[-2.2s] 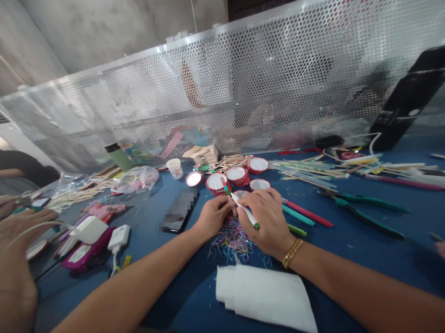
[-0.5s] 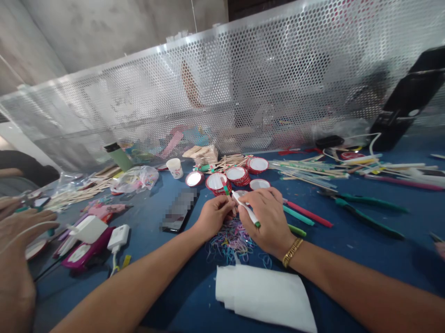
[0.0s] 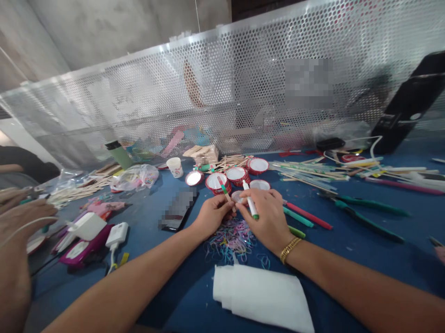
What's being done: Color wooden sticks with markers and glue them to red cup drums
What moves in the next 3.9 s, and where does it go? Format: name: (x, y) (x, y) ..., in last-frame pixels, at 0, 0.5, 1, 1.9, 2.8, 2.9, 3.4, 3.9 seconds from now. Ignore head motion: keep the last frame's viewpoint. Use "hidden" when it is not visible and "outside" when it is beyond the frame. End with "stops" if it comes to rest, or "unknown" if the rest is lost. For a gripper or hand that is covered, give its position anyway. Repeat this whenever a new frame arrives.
white marker with green end: (250, 201) (248, 201) (247, 203) (248, 202) (247, 209) stops

